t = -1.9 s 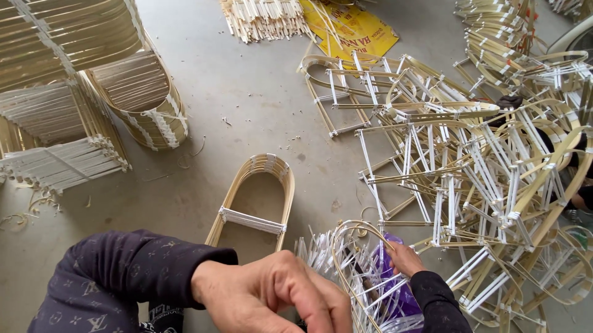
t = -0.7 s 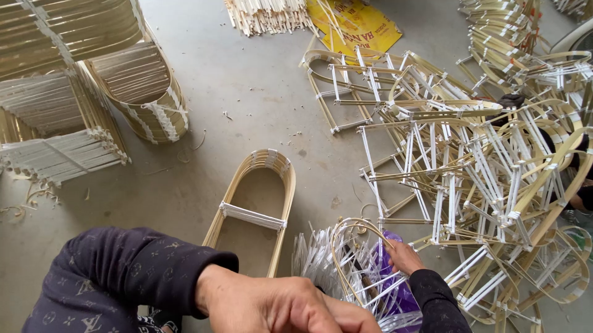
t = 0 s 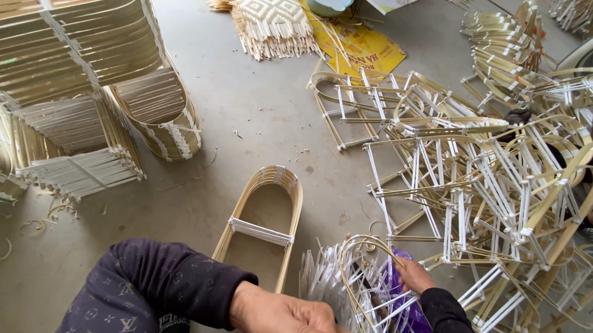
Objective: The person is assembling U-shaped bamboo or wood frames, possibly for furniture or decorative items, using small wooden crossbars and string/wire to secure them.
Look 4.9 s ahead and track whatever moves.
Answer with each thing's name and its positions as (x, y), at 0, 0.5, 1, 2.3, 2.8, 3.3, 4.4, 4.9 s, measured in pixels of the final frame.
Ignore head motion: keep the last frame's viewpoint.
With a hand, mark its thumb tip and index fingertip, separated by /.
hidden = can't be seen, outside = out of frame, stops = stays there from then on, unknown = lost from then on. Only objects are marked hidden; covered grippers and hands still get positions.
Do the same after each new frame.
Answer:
U-shaped bamboo frame with white crossbars: (382, 298) (380, 297) (379, 282) (390, 294) (368, 228) (267, 243) (262, 253) (261, 253)
right hand: (397, 264)/(394, 263) (397, 264)/(394, 262) (396, 270)/(396, 269) (409, 256)/(407, 261) (400, 202)/(394, 199) (294, 215)/(299, 197) (294, 227)/(296, 210) (292, 228)/(298, 208)

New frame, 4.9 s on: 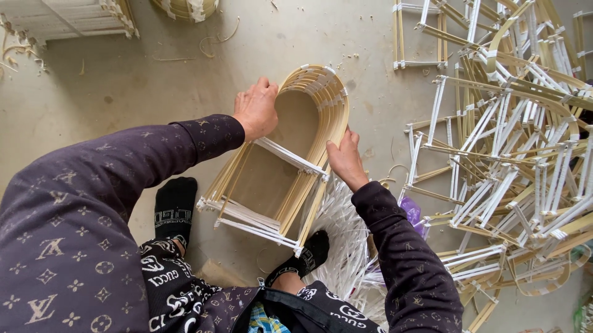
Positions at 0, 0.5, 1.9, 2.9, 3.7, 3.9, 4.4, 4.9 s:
U-shaped bamboo frame with white crossbars: hidden hidden (310, 171) (315, 175) (303, 144) (302, 146) (297, 150) (290, 151)
left hand: (267, 110)/(273, 97) (271, 103)/(282, 79) (321, 115)/(325, 122) (332, 126)/(335, 132) (293, 80)/(299, 74) (288, 81)/(293, 61) (285, 88)/(294, 73) (280, 97)/(288, 77)
right hand: (330, 144)/(343, 121) (330, 143)/(342, 124) (393, 104)/(391, 89) (405, 111)/(403, 112) (376, 93)/(375, 93) (364, 93)/(368, 96) (363, 101)/(366, 105) (355, 114)/(362, 102)

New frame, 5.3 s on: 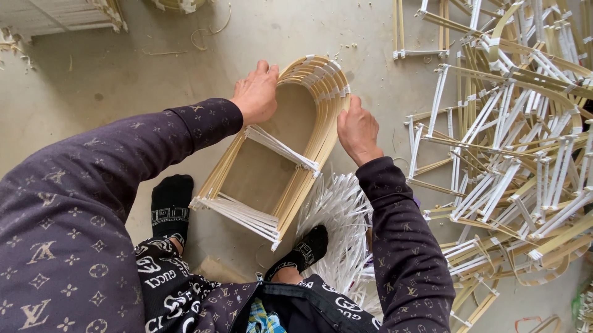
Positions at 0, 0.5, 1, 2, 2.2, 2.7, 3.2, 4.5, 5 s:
U-shaped bamboo frame with white crossbars: (281, 151) (270, 143) (263, 136) hidden hidden hidden hidden hidden hidden
U-shaped bamboo frame with white crossbars: hidden hidden (481, 112) (278, 113) (285, 111) (278, 145) (272, 146) (252, 137) (252, 137)
left hand: (264, 98)/(273, 75) (267, 90)/(271, 73) (256, 57)/(240, 28) (282, 21)/(289, 7) (263, 43)/(269, 51) (268, 74)/(281, 62) (260, 81)/(268, 69) unknown
right hand: (344, 112)/(351, 98) (337, 110)/(344, 105) (418, 131)/(446, 117) (284, 258)/(267, 239) (309, 282)/(312, 189) (347, 121)/(374, 99) (333, 128)/(354, 98) (422, 218)/(440, 209) (469, 246)/(462, 241)

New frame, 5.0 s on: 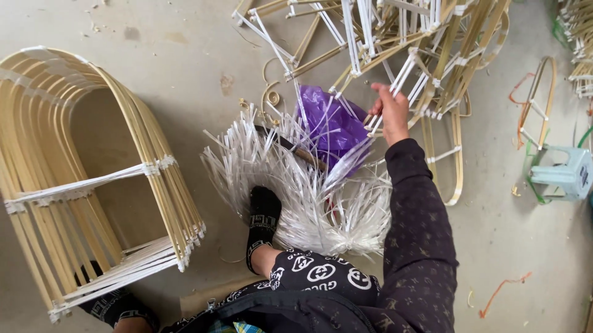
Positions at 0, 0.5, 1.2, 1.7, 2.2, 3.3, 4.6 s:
U-shaped bamboo frame with white crossbars: (431, 60) (218, 61) outside outside outside (4, 234) (38, 220)
right hand: (381, 88)/(375, 87) (219, 169)/(201, 155) (106, 285)/(35, 275) (72, 132)/(84, 120) outside/(16, 164) (88, 122)/(85, 84) (116, 135)/(115, 85)

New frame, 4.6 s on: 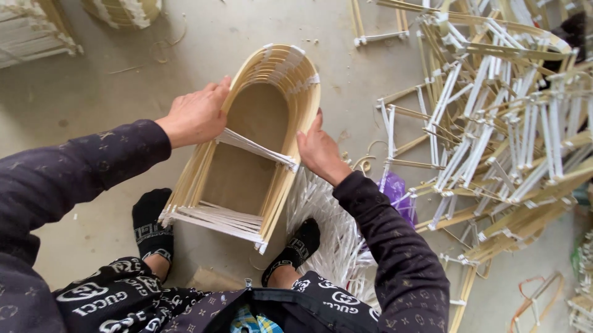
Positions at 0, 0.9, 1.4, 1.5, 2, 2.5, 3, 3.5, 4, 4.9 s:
stack of U-shaped bamboo frames: (252, 151) (243, 142) (248, 150) (248, 150) (251, 143) (247, 144) (245, 144) (242, 143) (222, 133) (228, 127)
bundle of white plastic tying strips: (332, 231) (332, 231) (332, 231) (332, 231) (332, 231) (332, 231) (332, 231) (332, 231) (332, 231) (349, 240)
left hand: (217, 112)/(226, 77) (205, 112)/(210, 123) (214, 118)/(222, 136) (215, 117)/(223, 135) (224, 101)/(224, 126) (148, 98)/(153, 105) (162, 182)/(173, 189) (168, 173)/(173, 179) (124, 109)/(132, 116) (79, 116)/(83, 106)
right hand: (300, 133)/(323, 108) (297, 151)/(280, 161) (286, 163)/(279, 167) (286, 162)/(280, 167) (280, 166)/(273, 171) (310, 150)/(297, 153) (332, 104)/(323, 104) (328, 115)/(319, 114) (316, 157)/(308, 155) (313, 222)/(311, 218)

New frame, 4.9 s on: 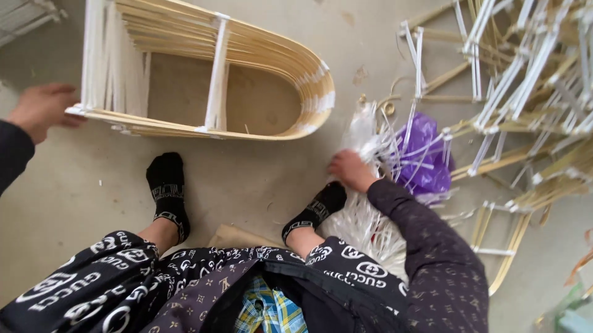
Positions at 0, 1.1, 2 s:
bundle of white plastic tying strips: (371, 190) (405, 202) (405, 202)
left hand: (71, 102)/(75, 91) (190, 197)/(200, 189) (177, 194)/(185, 189)
right hand: (332, 175)/(330, 171) (302, 135)/(298, 123) (313, 134)/(320, 119)

